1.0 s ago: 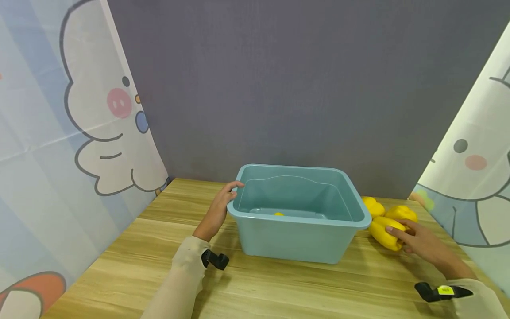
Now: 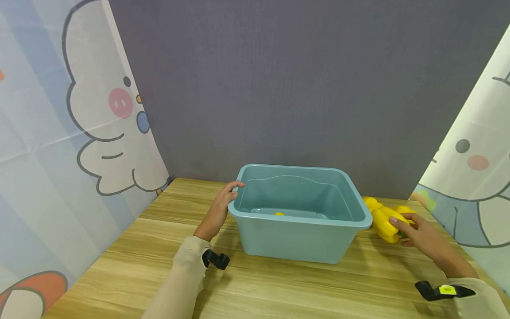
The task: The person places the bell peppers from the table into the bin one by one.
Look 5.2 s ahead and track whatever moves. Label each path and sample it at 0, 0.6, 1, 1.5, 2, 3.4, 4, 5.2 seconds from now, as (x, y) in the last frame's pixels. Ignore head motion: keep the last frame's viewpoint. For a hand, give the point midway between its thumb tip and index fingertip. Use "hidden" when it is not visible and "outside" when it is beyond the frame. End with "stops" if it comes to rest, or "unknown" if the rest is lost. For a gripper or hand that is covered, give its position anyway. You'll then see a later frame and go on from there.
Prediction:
yellow bell pepper: (388, 224) (390, 217) (390, 213) (392, 207) (391, 204) (388, 198) (385, 195) (378, 192)
right hand: (405, 220) (405, 217) (407, 215) (408, 208) (408, 205) (405, 201) (404, 198) (396, 194)

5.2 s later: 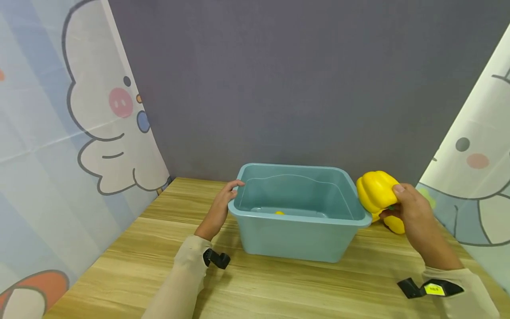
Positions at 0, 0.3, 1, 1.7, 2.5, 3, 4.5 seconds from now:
yellow bell pepper: (378, 191) (376, 189) (370, 185) (355, 180) (343, 183) (337, 183) (316, 180)
right hand: (396, 193) (395, 192) (388, 184) (371, 176) (354, 177) (346, 176) (317, 173)

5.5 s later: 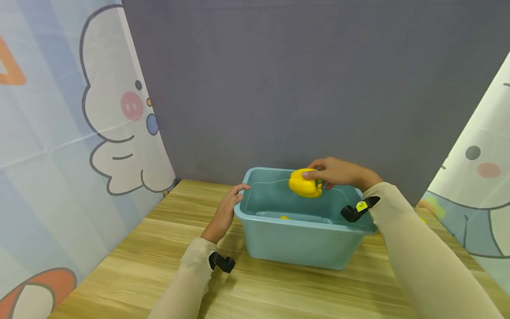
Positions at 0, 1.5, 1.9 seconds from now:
yellow bell pepper: (305, 183) (313, 219) (313, 219)
right hand: (306, 177) (303, 173) (313, 169)

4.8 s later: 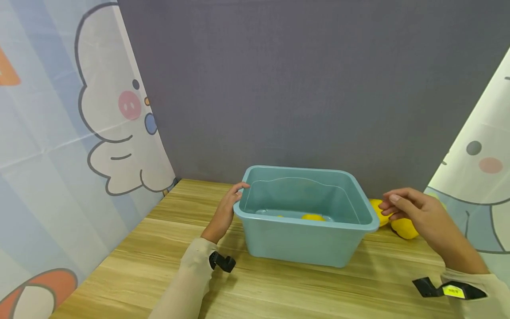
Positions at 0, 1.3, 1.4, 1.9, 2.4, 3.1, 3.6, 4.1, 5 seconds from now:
right hand: (392, 202) (416, 207) (417, 208) (430, 212) (435, 217) (424, 218) (422, 221) (421, 224) (425, 225)

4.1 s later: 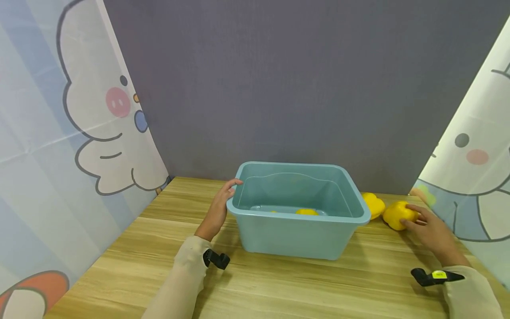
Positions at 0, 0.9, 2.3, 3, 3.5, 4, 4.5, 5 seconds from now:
right hand: (412, 216) (415, 217) (421, 216) (423, 216) (425, 214) (423, 214) (423, 212) (423, 208)

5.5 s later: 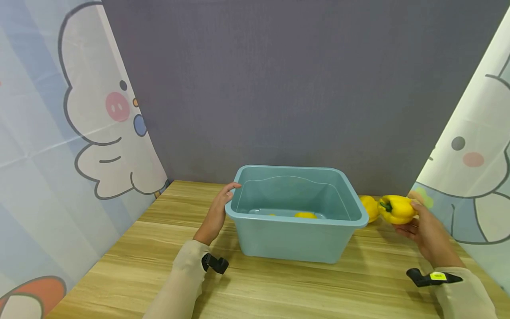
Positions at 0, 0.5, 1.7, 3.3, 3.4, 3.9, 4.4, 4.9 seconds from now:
yellow bell pepper: (398, 209) (392, 207) (386, 198) hidden (377, 187) (372, 187) (368, 186) (368, 183)
right hand: (415, 206) (410, 201) (406, 192) unknown

